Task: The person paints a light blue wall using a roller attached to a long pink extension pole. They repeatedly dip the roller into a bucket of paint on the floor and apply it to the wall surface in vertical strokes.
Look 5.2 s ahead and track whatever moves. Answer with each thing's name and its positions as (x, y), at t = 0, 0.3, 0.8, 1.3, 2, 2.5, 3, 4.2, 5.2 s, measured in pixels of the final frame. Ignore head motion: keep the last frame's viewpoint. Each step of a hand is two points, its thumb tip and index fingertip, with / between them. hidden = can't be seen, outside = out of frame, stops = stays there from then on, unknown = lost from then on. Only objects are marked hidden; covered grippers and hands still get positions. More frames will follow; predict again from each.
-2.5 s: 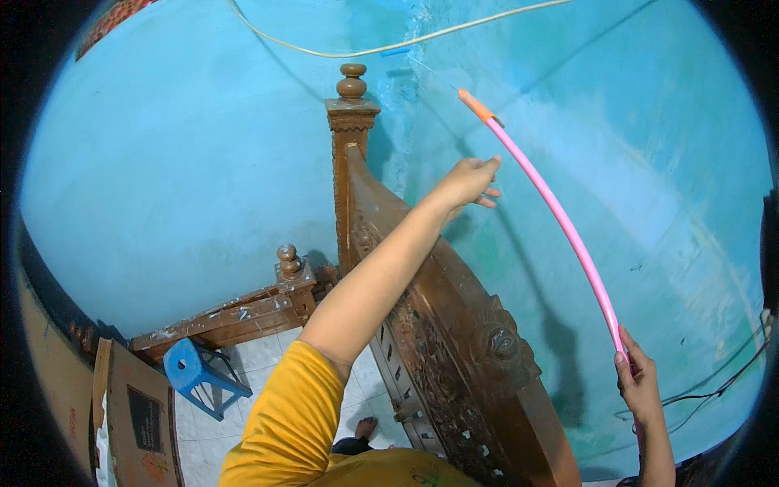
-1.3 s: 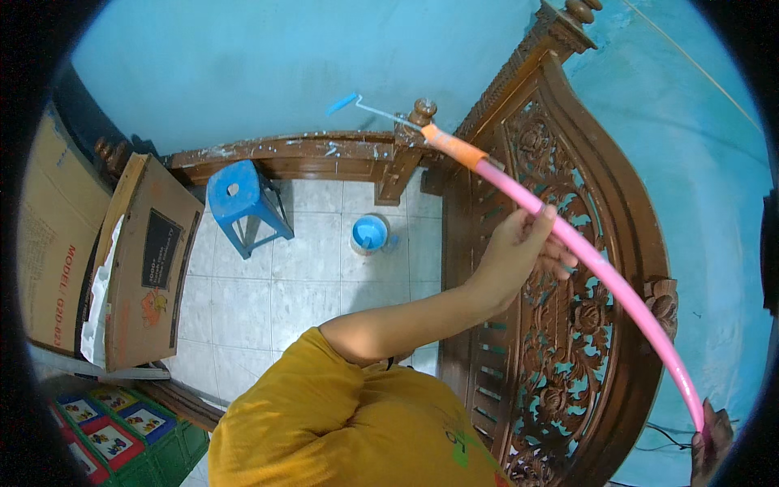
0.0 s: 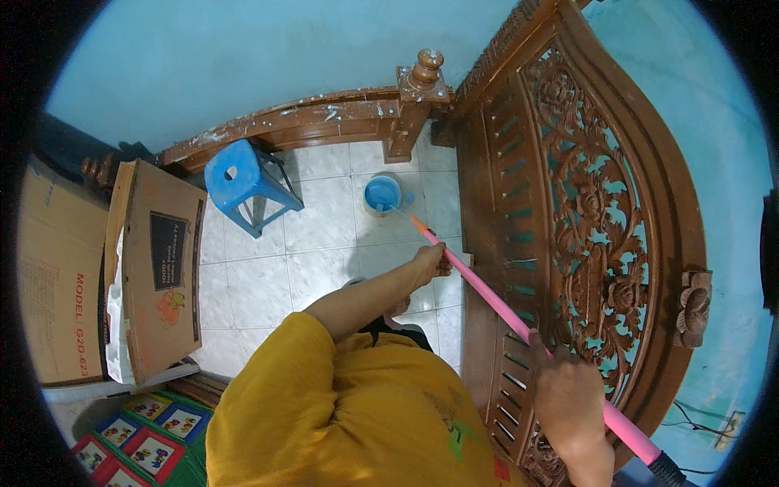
paint roller on pink extension pole: (460, 267) (445, 255) (401, 225) (391, 214) (394, 218) (394, 214) (397, 212) (433, 246) (516, 303)
left hand: (442, 240)/(447, 253) (433, 235)/(436, 247) (405, 224)/(405, 236) (398, 217)/(399, 226) (403, 222)/(403, 232) (404, 224)/(405, 236) (406, 224)/(407, 235) (438, 249)/(435, 259) (507, 276)/(504, 290)
right hand: (549, 386)/(541, 356) (517, 374)/(510, 341) (424, 314)/(426, 283) (397, 273)/(406, 247) (412, 301)/(418, 274) (428, 305)/(431, 274) (441, 299)/(445, 270) (500, 385)/(525, 364) (597, 485)/(613, 470)

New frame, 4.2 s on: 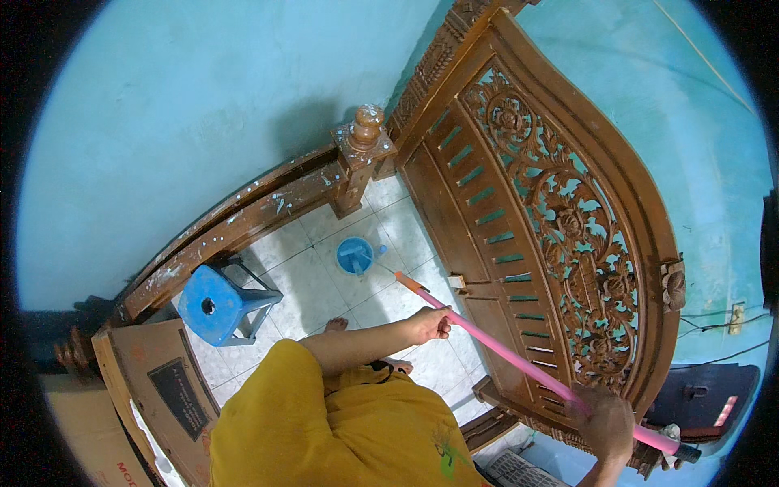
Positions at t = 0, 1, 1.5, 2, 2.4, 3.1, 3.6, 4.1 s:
paint roller on pink extension pole: (461, 321) (555, 352) (646, 293) (711, 172) (708, 136) (658, 147) (657, 173) (603, 190)
left hand: (450, 307)/(452, 317) (543, 337)/(538, 340) (648, 279)/(635, 280) (720, 163)/(705, 164) (718, 134)/(709, 141) (666, 149)/(662, 156) (645, 124)/(631, 120) (624, 126)/(612, 125)
right hand: (570, 410)/(578, 390) (646, 419)/(653, 404) (679, 396)/(683, 385) (718, 330)/(717, 321) (722, 304)/(719, 298) (711, 287)/(706, 285) (696, 265)/(697, 253) (634, 256)/(634, 261)

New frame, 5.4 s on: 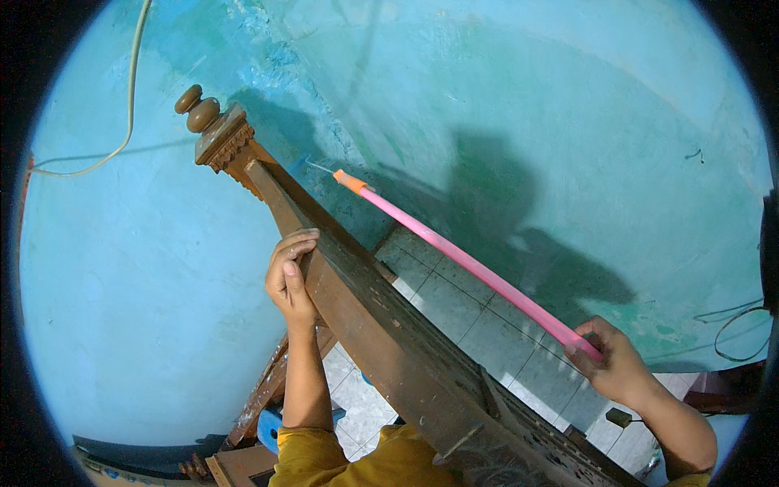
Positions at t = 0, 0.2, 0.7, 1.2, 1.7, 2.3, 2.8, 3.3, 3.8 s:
paint roller on pink extension pole: (438, 241) (428, 228) (414, 190) (420, 195) (442, 239) (447, 231) (434, 190) (432, 239) (440, 218)
right hand: (569, 356)/(576, 342) (582, 368)/(591, 355) (601, 372)/(607, 354) (581, 366)/(585, 339) (559, 358)/(560, 339) (573, 338)/(572, 316) (581, 353)/(581, 325) (555, 362)/(556, 341) (566, 358)/(568, 334)

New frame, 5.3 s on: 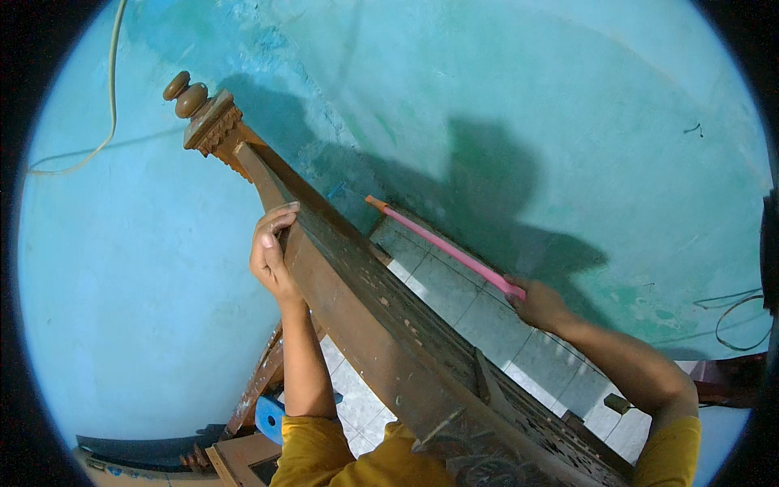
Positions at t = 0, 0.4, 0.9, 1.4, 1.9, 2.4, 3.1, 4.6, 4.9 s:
paint roller on pink extension pole: (438, 241) (449, 230) (439, 228) (460, 226) (446, 216) (465, 213) (457, 195) (432, 242) (439, 227)
left hand: (263, 234)/(292, 221) (258, 236)/(290, 222) (265, 232)/(292, 219) (262, 233)/(290, 222) (263, 233)/(292, 220) (261, 232)/(289, 220) (262, 233)/(288, 222) (240, 193)/(281, 215) (236, 199)/(280, 216)
right hand: (510, 297)/(510, 281) (548, 309)/(548, 286) (520, 290)/(522, 271) (552, 297)/(549, 277) (515, 263)/(515, 250) (559, 283)/(555, 262) (564, 271)/(557, 250) (519, 307)/(519, 292) (558, 317)/(550, 291)

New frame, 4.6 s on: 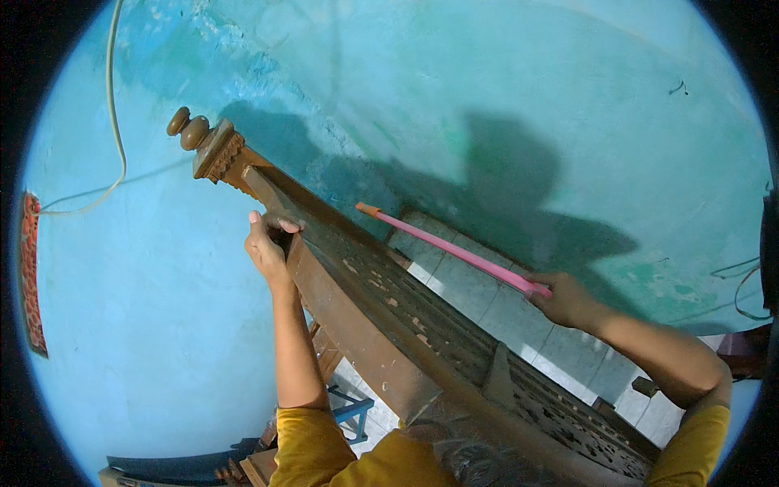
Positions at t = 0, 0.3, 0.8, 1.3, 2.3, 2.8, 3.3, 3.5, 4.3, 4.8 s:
paint roller on pink extension pole: (436, 241) (436, 226) (440, 234) (447, 208) (464, 212) (446, 241) (461, 223) (464, 231) (459, 204) (452, 217)
right hand: (527, 296)/(527, 281) (563, 302)/(554, 276) (546, 298)/(543, 278) (578, 292)/(572, 265) (581, 273)/(576, 250) (515, 279)/(515, 265) (546, 269)/(543, 251) (535, 268)/(533, 254) (547, 243)/(541, 228) (511, 243)/(509, 231)

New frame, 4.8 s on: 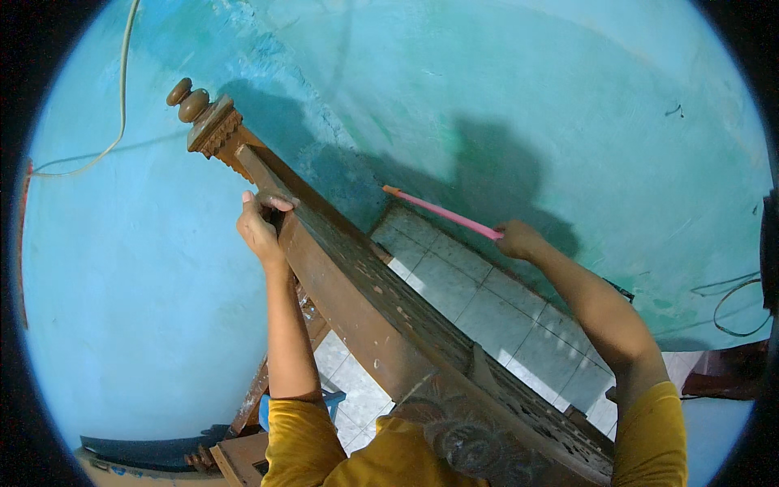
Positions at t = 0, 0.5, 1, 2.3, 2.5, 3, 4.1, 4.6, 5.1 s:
paint roller on pink extension pole: (441, 212) (453, 163) (461, 65) (247, 407) (236, 414) (255, 443) (361, 484) (372, 468) (369, 444)
left hand: (239, 195)/(280, 207) (243, 192)/(287, 206) (290, 163)/(314, 181) (288, 457)/(301, 424) (287, 463)/(297, 439) (288, 478)/(297, 458) (364, 481)/(377, 476) (389, 446)/(398, 450) (392, 428)/(397, 432)
right hand: (496, 243)/(495, 231) (558, 201)/(546, 188) (719, 299)/(716, 235) outside/(359, 473) outside/(341, 477) outside outside outside outside

